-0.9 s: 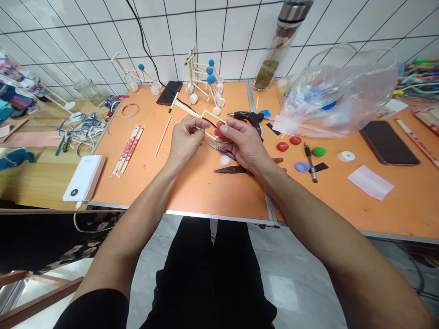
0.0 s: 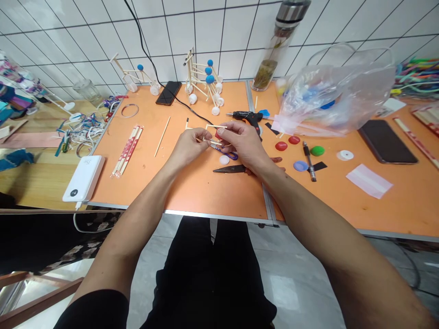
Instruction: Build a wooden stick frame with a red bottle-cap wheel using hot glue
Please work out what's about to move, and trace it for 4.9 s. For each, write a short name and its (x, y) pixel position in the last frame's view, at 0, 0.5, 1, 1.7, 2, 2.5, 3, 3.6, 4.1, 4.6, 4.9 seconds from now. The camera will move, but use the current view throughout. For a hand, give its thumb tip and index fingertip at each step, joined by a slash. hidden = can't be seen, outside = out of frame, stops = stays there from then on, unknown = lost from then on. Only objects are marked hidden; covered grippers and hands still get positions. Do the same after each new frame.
wooden stick frame: (204, 133) (207, 136) (208, 137) (210, 143) (211, 143) (210, 142) (210, 142) (210, 143) (210, 143) stops
left hand: (208, 144)/(210, 142) (207, 147)/(207, 141) (222, 148)/(205, 143) (216, 149)/(218, 130) (219, 147)/(220, 134) (218, 144)/(217, 124) (222, 145)/(218, 126) (221, 145)/(219, 127) (223, 146)/(219, 127) (224, 148)/(219, 130) (224, 150)/(220, 130)

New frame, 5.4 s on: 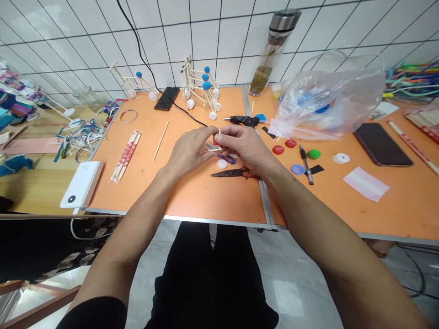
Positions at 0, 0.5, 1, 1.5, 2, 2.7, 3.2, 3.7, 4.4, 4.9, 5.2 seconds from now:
wooden stick frame: (212, 149) (213, 147) (199, 139) (201, 153) (200, 152) (193, 150) (196, 151) (203, 150) (210, 148) stops
red bottle-cap wheel: (217, 140) (218, 139) (220, 134) (224, 129) (218, 138) (211, 131) (220, 127) (224, 125) (219, 122) (218, 127) (219, 127)
left hand: (222, 153)/(217, 134) (218, 151)/(219, 146) (201, 119)/(202, 132) (214, 129)/(211, 139) (221, 131)/(212, 135) (214, 122)/(202, 135) (208, 120)/(206, 135) (210, 127)/(210, 134) (215, 126)/(216, 137) (216, 130)/(219, 137) (215, 130)/(218, 133)
right hand: (209, 138)/(215, 139) (210, 135)/(216, 140) (213, 129)/(217, 128) (220, 122)/(226, 125) (211, 129)/(218, 135) (210, 142)/(210, 124) (212, 134)/(217, 121) (217, 125)/(222, 119) (212, 131)/(216, 114) (209, 134)/(215, 118) (209, 134)/(216, 119)

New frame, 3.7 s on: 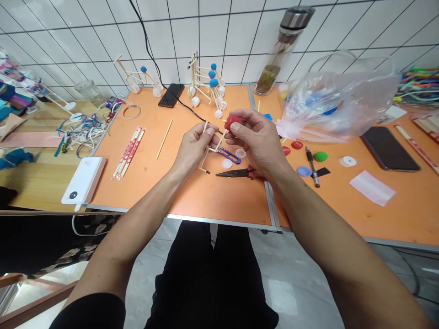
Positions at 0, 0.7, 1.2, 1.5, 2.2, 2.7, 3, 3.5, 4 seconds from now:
wooden stick frame: (209, 149) (217, 146) (218, 145) (218, 144) (212, 148) stops
red bottle-cap wheel: (233, 123) (229, 120) (227, 125) (228, 125) (226, 126) (225, 127) (225, 127) (224, 127) (221, 127)
left hand: (217, 125)/(217, 132) (225, 124)/(224, 136) (226, 128)/(227, 136) (225, 128)/(226, 132) (224, 126)/(221, 127) (220, 123)/(215, 127) (220, 124)/(216, 126) (221, 124)/(215, 129) (217, 121)/(210, 129)
right hand: (226, 123)/(231, 117) (221, 129)/(226, 111) (218, 132)/(224, 116) (218, 132)/(225, 117) (215, 134)/(224, 119) (215, 135)/(222, 119) (216, 134)/(223, 120) (214, 136)/(221, 120) (213, 139)/(220, 119)

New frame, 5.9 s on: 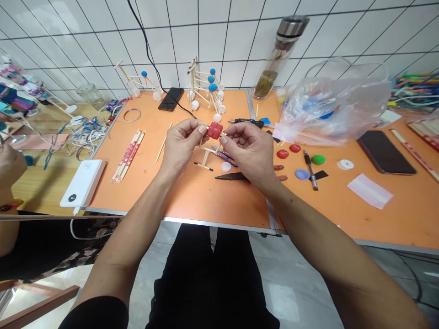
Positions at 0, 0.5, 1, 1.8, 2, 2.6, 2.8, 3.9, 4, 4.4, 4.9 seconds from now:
red bottle-cap wheel: (215, 131) (215, 131) (214, 130) (214, 130) (215, 130) (216, 131) (217, 131) (218, 130) (218, 130) (217, 130) (227, 122)
left hand: (212, 123)/(205, 131) (214, 122)/(204, 130) (213, 122)/(204, 130) (214, 121)/(204, 130) (215, 121)/(205, 131) (214, 125)/(206, 131) (215, 126)/(209, 130) (213, 126)/(207, 129) (213, 126)/(207, 129) (214, 124)/(205, 129) (223, 135)/(219, 135)
right hand: (216, 136)/(223, 137) (217, 134)/(223, 140) (216, 137)/(223, 137) (219, 132)/(225, 138) (220, 133)/(226, 138) (219, 135)/(225, 138) (221, 134)/(227, 138) (219, 131)/(227, 137) (219, 132)/(227, 138) (219, 131)/(227, 137) (228, 122)/(236, 129)

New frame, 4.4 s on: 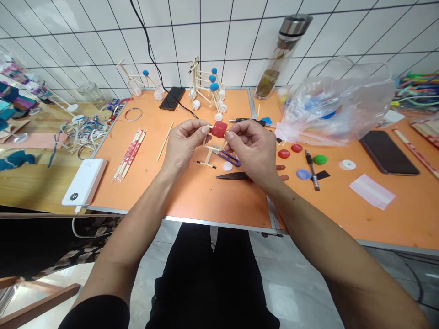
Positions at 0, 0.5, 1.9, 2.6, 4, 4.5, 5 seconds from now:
wooden stick frame: (211, 150) (216, 146) (211, 148) (203, 139) (181, 124) (181, 125) (184, 129)
red bottle-cap wheel: (219, 129) (229, 121) (223, 120) (207, 109) (175, 97) (174, 97) (178, 101)
black hot glue gun: (254, 122) (254, 122) (254, 122) (254, 122) (250, 125) (247, 105) (259, 89)
left hand: (216, 123)/(207, 128) (225, 134)/(221, 134) (210, 122)/(212, 142) (198, 118)/(201, 129) (168, 109)/(176, 115) (168, 110)/(177, 114) (171, 107)/(181, 116)
right hand: (221, 130)/(229, 137) (230, 121)/(238, 128) (231, 121)/(232, 125) (230, 127)/(233, 128) (253, 135)/(258, 127) (243, 123)/(251, 122) (266, 89)/(246, 113)

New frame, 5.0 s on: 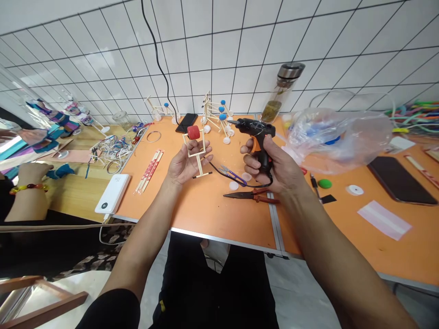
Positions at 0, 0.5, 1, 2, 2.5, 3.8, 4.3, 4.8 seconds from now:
red bottle-cap wheel: (193, 133) (197, 135) (201, 136) stops
black hot glue gun: (257, 131) (255, 138) (251, 146) (250, 147) (252, 147) (251, 147) (249, 149) (248, 150)
left hand: (187, 137)/(195, 144) (191, 137)/(198, 146) (196, 144)/(202, 148) (194, 148)/(203, 150) stops
right hand: (260, 135)/(248, 146) (250, 143)/(243, 151) (242, 156)/(238, 157) (243, 158)/(239, 160) (244, 158)/(239, 157) (243, 159)/(240, 159) (242, 160)/(242, 163) (239, 162)/(238, 158)

